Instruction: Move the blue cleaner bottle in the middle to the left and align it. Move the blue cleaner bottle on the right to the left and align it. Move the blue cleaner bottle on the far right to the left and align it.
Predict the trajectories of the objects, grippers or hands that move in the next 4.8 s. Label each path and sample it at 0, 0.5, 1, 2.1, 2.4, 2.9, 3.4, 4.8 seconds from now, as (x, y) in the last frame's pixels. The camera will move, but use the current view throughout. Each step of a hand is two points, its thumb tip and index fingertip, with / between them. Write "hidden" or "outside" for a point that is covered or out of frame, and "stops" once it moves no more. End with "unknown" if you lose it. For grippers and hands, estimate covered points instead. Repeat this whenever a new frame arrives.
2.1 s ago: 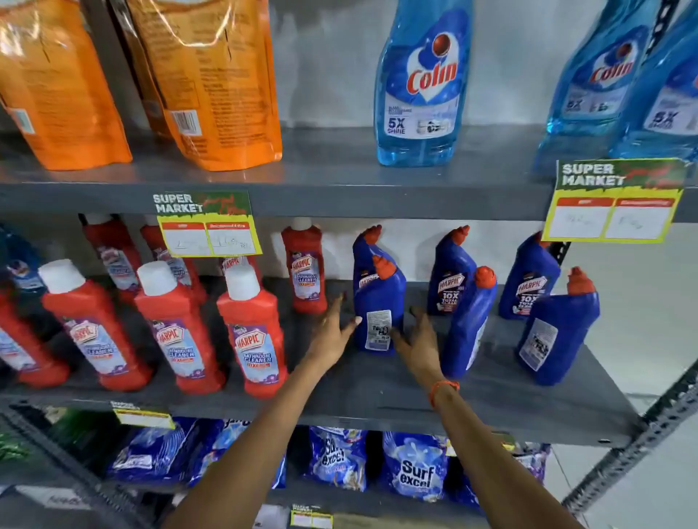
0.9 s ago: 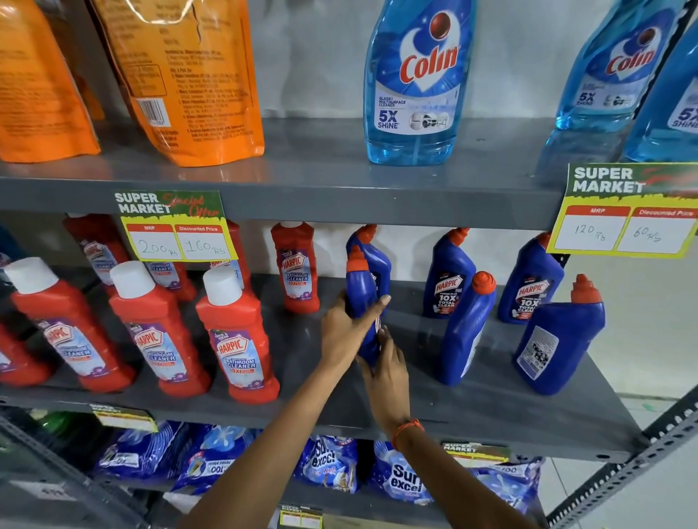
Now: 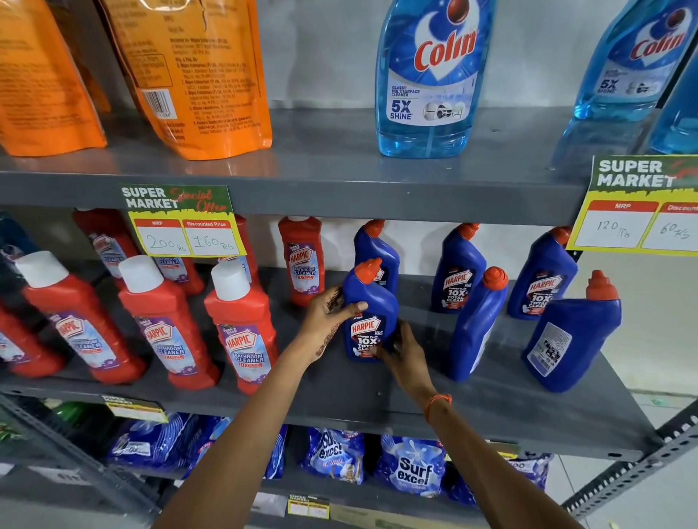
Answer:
blue Harpic cleaner bottle: (477, 325) (477, 325) (477, 325) (461, 312) (478, 317) (474, 312) stops
left hand: (366, 306)/(362, 287) (366, 305)/(334, 274) (474, 338)/(452, 307) (472, 297)/(462, 293) (488, 303)/(482, 282) (478, 298)/(471, 268) (552, 313)/(539, 268) (590, 330)/(588, 312)
right hand: (373, 350)/(384, 324) (388, 341)/(407, 308) (493, 340)/(506, 325) (471, 357)/(490, 321) (470, 354)/(492, 315) (477, 345)/(493, 318) (584, 331)/(599, 313) (564, 362)/(599, 337)

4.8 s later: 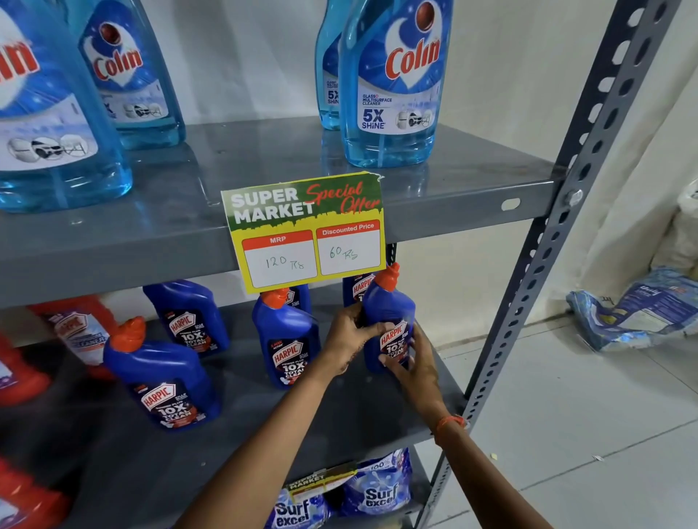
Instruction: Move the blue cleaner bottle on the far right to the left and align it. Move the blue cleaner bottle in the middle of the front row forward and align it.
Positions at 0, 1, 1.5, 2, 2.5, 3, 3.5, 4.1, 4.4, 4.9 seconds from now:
blue Harpic cleaner bottle: (287, 340) (287, 340) (287, 340) (287, 340) (287, 340) (292, 354) (299, 394) (298, 398) (283, 413) (283, 413)
blue Harpic cleaner bottle: (388, 322) (405, 344) (421, 372) (421, 378) stops
left hand: (392, 326)/(387, 309) (391, 373)/(386, 360) (406, 400)/(400, 384) (383, 383)/(380, 352) (277, 350)/(252, 324) (278, 369)/(273, 362) (283, 414)/(275, 400) (285, 417)/(276, 399) (241, 401)/(215, 367) (140, 400)/(90, 374)
right hand: (384, 359)/(410, 325) (427, 366)/(422, 347) (442, 392)/(439, 374) (436, 378)/(455, 343) (314, 344)/(330, 317) (310, 357)/(310, 348) (321, 403)/(320, 383) (323, 407)/(319, 391) (295, 376)/(319, 330) (172, 374)/(185, 338)

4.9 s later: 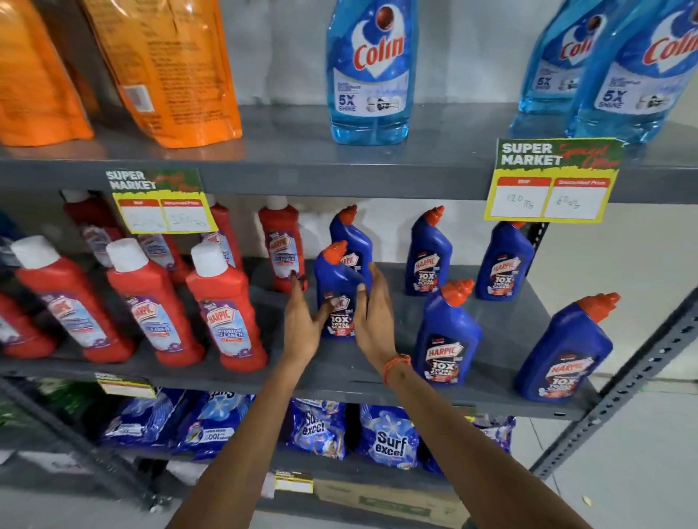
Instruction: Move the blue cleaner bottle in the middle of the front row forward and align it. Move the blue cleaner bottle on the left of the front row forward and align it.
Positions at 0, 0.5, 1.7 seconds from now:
blue Harpic cleaner bottle: (339, 292) (341, 296) (328, 327)
left hand: (329, 301)/(301, 275) (330, 314)/(329, 307) (318, 340)/(313, 328)
right hand: (360, 286)/(369, 265) (354, 308)/(355, 300) (346, 336)/(350, 319)

